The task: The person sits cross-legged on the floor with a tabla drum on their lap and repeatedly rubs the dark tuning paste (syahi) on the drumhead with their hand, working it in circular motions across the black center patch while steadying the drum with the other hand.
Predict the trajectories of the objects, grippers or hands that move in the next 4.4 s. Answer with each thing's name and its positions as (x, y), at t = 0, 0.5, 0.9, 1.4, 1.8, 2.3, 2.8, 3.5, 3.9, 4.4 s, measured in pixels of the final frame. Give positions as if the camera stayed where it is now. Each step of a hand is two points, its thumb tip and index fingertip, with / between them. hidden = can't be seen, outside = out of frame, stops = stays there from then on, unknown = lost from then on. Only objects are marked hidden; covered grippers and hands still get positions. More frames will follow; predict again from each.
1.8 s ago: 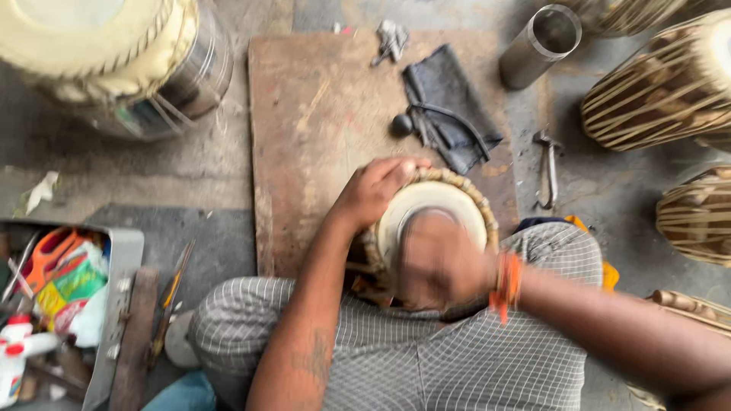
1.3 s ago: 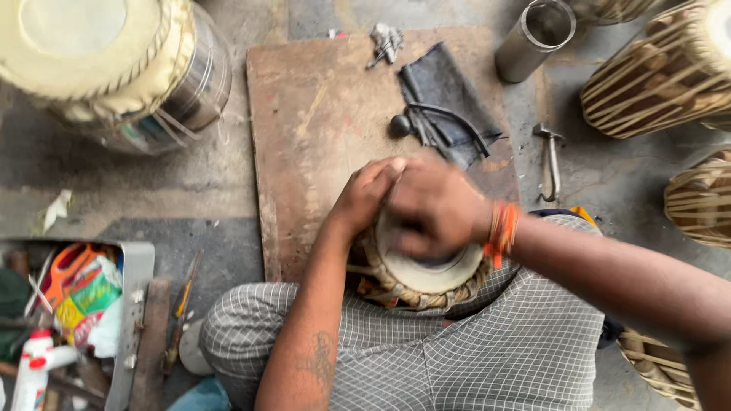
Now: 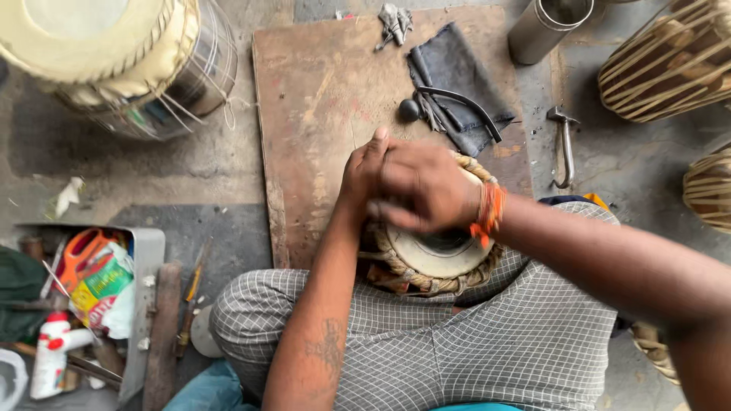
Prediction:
left hand: (378, 131)/(406, 154) (377, 135)/(401, 158) (377, 136)/(402, 158) (385, 136)/(385, 157) (416, 167)/(419, 147) (414, 172)/(418, 153) (409, 163)/(413, 151) stops
right hand: (381, 244)/(384, 224) (388, 251)/(395, 234) (397, 247)/(400, 234) (403, 247)/(413, 237) (410, 244)/(416, 228) (421, 273)/(433, 253) (416, 247)/(428, 229) (408, 225)/(426, 205) (413, 234)/(424, 216) (412, 257)/(436, 237)

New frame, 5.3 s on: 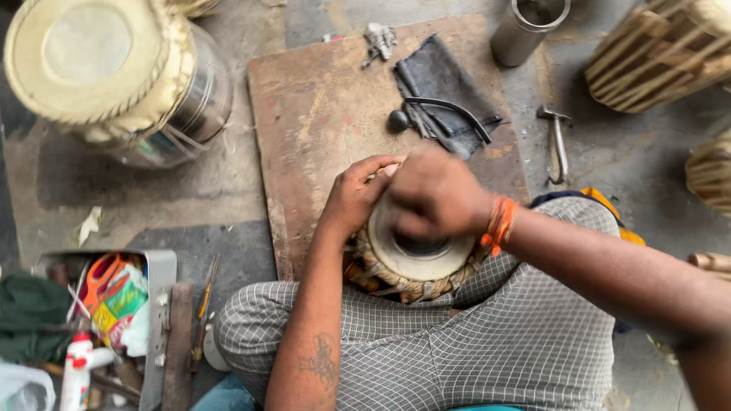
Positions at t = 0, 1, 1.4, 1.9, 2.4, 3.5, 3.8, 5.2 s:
left hand: (393, 171)/(398, 161) (387, 167)/(395, 163) (379, 165)/(396, 166) (380, 153)/(390, 162) (396, 163)/(411, 157) (394, 163)/(405, 147) (397, 162)/(406, 150) (390, 158)/(399, 146)
right hand: (391, 243)/(402, 224) (396, 245)/(402, 226) (371, 260)/(378, 241) (367, 279)/(377, 262) (379, 238)/(387, 219) (388, 236)/(399, 221) (399, 252)/(411, 230) (401, 225)/(411, 215)

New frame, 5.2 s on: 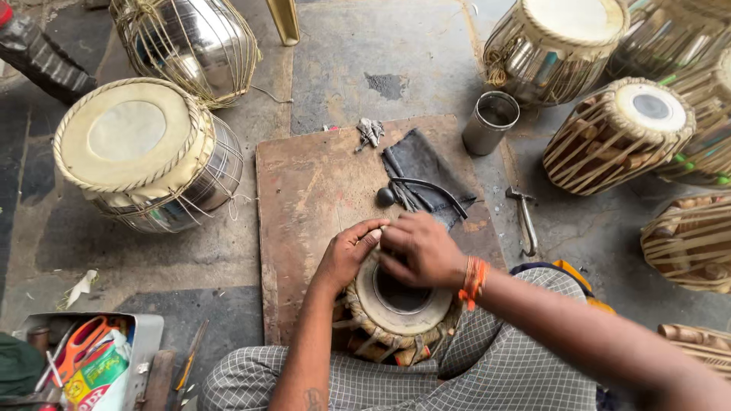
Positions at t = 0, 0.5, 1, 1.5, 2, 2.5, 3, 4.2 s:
right hand: (387, 296)/(396, 287) (384, 330)/(397, 312) (384, 317)/(400, 299) (389, 331)/(402, 311) (388, 329)/(399, 312) (390, 299)/(402, 287) (387, 334)/(387, 315) (359, 329)/(360, 314)

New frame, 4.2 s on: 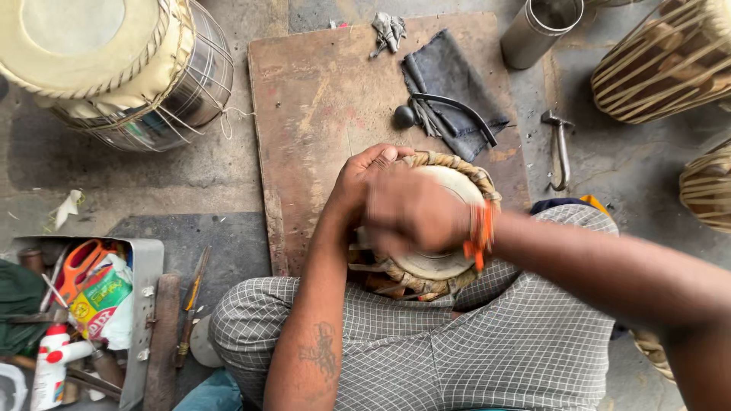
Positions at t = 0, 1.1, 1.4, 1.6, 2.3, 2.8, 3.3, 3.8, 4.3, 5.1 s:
small tabla drum with braided rim and black center: (429, 223) (419, 222) (419, 219) (409, 212) (408, 215) (404, 210) (410, 212) (410, 210) (413, 217) (418, 219)
left hand: (391, 151)/(408, 154) (375, 174)/(369, 149) (425, 210)/(412, 193) (421, 185)/(424, 177) (433, 186)/(423, 190) (445, 213)/(437, 212) (427, 182)/(424, 182) (448, 207)/(436, 207) (446, 199)/(430, 199) (443, 188)/(434, 190)
right hand: (377, 260)/(379, 245) (384, 206)/(381, 164) (409, 170)/(392, 132) (415, 159)/(403, 128) (422, 156)/(402, 138) (425, 156)/(406, 141) (427, 152)/(407, 136) (431, 155)/(412, 139) (436, 158)/(416, 142) (437, 157)/(418, 142)

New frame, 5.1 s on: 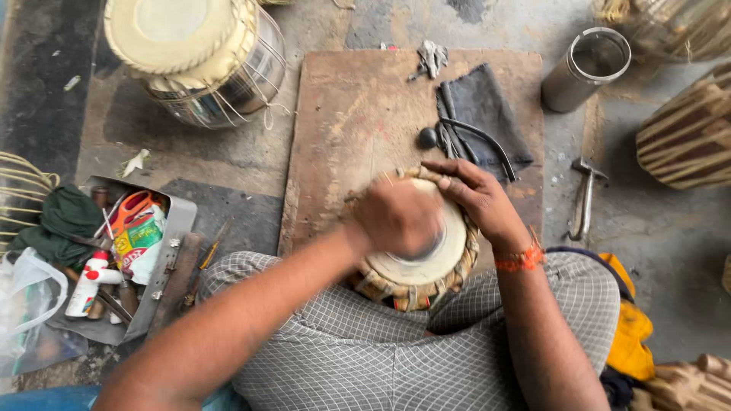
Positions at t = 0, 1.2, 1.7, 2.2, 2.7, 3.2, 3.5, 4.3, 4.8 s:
left hand: (438, 211)/(429, 211) (463, 224)/(450, 224) (468, 204)/(452, 205) (454, 195)/(441, 197) (462, 206)/(458, 202) (471, 215)/(470, 209) (478, 216)/(468, 214) (483, 284)/(476, 236) (490, 282)/(481, 232)
right hand: (440, 183)/(427, 166) (444, 174)/(432, 159) (450, 166)/(438, 156) (439, 185)/(426, 171) (438, 189)/(425, 177) (444, 178)/(434, 184) (447, 181)/(440, 186) (444, 179)/(436, 186) (444, 176)/(438, 184)

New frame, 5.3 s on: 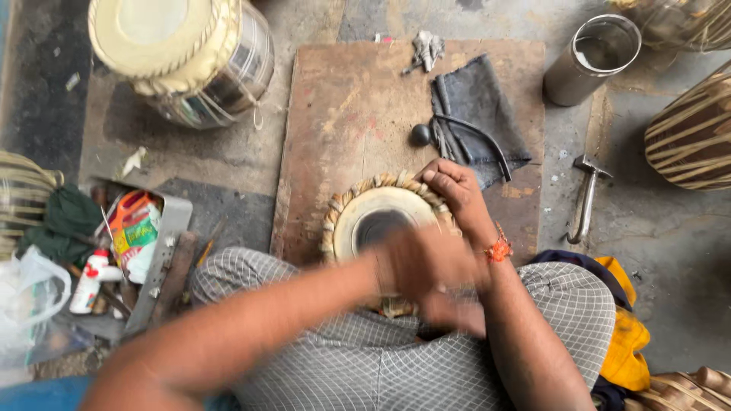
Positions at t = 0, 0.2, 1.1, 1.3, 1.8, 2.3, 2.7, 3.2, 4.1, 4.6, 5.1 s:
left hand: (464, 271)/(461, 223) (470, 270)/(464, 223) (445, 257)/(436, 226) (442, 281)/(424, 245) (431, 278)/(409, 245) (437, 286)/(414, 257) (431, 292)/(414, 260) (426, 267)/(413, 240) (432, 256)/(419, 230) (437, 297)/(417, 268) (430, 251)/(412, 227)
right hand: (431, 178)/(424, 185) (430, 177)/(426, 185) (430, 173)/(422, 182) (433, 172)/(424, 181) (432, 180)/(423, 177) (432, 201)/(420, 176) (433, 204)/(421, 178) (431, 202)/(419, 179) (430, 195)/(420, 176) stops

